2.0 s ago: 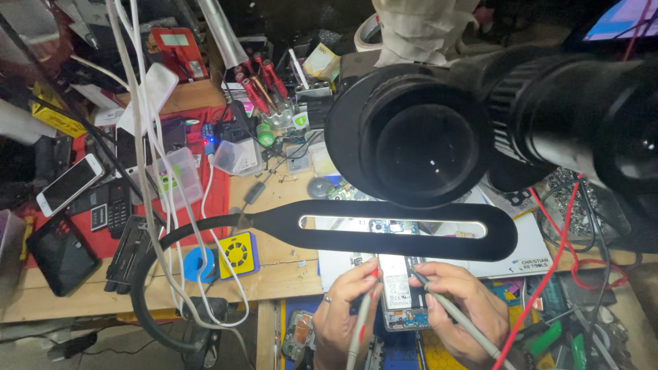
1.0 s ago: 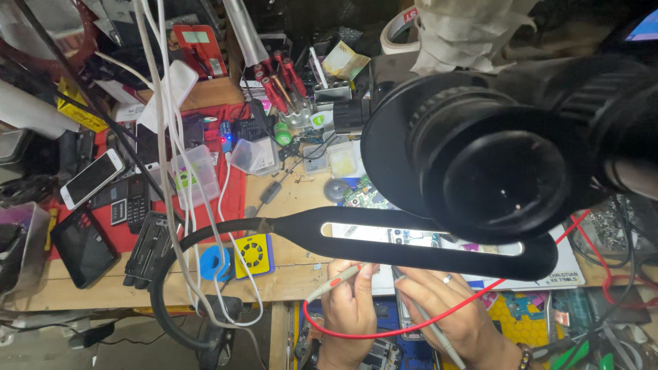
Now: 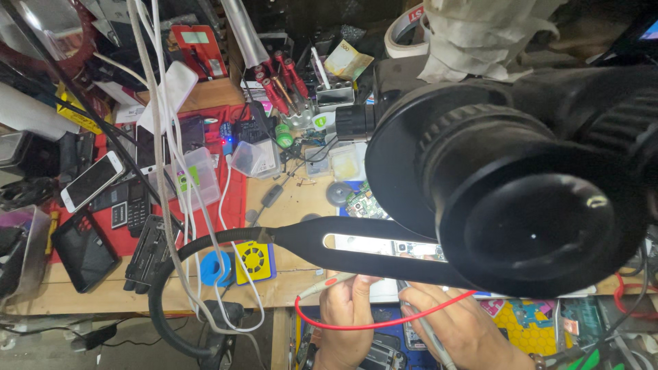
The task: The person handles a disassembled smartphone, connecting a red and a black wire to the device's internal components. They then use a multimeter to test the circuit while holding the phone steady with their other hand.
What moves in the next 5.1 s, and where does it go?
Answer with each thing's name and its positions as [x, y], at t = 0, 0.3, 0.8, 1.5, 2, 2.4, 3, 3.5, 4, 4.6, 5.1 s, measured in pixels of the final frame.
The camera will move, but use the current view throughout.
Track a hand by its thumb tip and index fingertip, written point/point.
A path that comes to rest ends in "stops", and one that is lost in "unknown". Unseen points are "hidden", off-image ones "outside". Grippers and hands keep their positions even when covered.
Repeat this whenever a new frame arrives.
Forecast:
grey multimeter probe with red tip and lead: [328, 284] [323, 282] [316, 274] [324, 276] [325, 275] [323, 272] [323, 270] [325, 272] [352, 290] hidden hidden
grey multimeter probe with black tip and lead: [429, 331] [426, 328] [424, 327] [434, 322] [436, 317] [426, 311] [425, 309] [436, 311] [451, 324] [430, 356] [434, 368]
left hand: [363, 273]/[370, 269] [360, 272]/[367, 266] [355, 271]/[365, 277] [360, 270]/[369, 267] [361, 269]/[367, 267] [354, 264]/[354, 250] [355, 262]/[350, 246] [361, 267]/[361, 260] [375, 274]/[368, 265] outside/[430, 338] [431, 349]/[420, 313]
right hand: [410, 318]/[409, 294] [410, 315]/[408, 293] [406, 312]/[402, 292] [410, 311]/[410, 284] [412, 306]/[411, 282] [409, 298]/[407, 277] [407, 297]/[406, 278] [416, 301]/[413, 288] [429, 310]/[432, 294] [439, 361]/[432, 328] [447, 366]/[430, 331]

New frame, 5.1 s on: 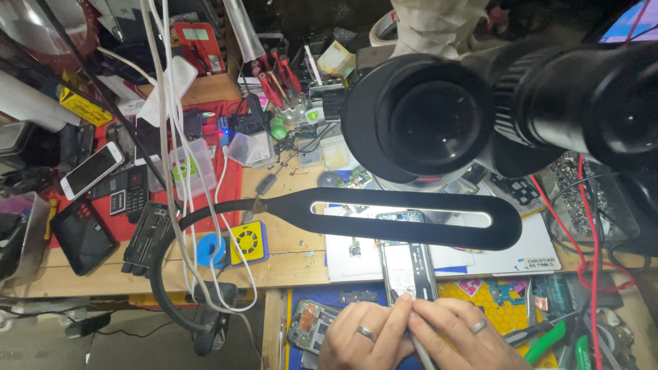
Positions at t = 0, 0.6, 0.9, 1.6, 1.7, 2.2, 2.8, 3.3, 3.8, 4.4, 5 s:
grey multimeter probe with red tip and lead: hidden [428, 304] [418, 305] [417, 319] [416, 321] [416, 327] [416, 327] [421, 319] [420, 319] [409, 308] [408, 307]
grey multimeter probe with black tip and lead: [417, 345] [344, 282] [336, 274] [336, 292] [334, 293] [322, 291] [322, 285] [323, 285] [323, 284] [322, 281] [321, 277]
left hand: [415, 327]/[405, 292] [369, 266]/[363, 252] [355, 265]/[361, 256] [363, 277]/[353, 274] [361, 279]/[352, 276] [350, 278]/[343, 276] [349, 273]/[345, 271] [350, 272]/[345, 270] [350, 271]/[345, 269] [345, 268]/[337, 265] [344, 265]/[335, 262]
right hand: [430, 346]/[415, 313] [405, 287]/[401, 261] [400, 291]/[397, 265] [402, 306]/[392, 278] [401, 308]/[392, 280] [399, 312]/[391, 286] [398, 313]/[389, 287] [397, 301]/[392, 278] [396, 300]/[389, 277] [394, 295]/[388, 275] [393, 293]/[387, 273]

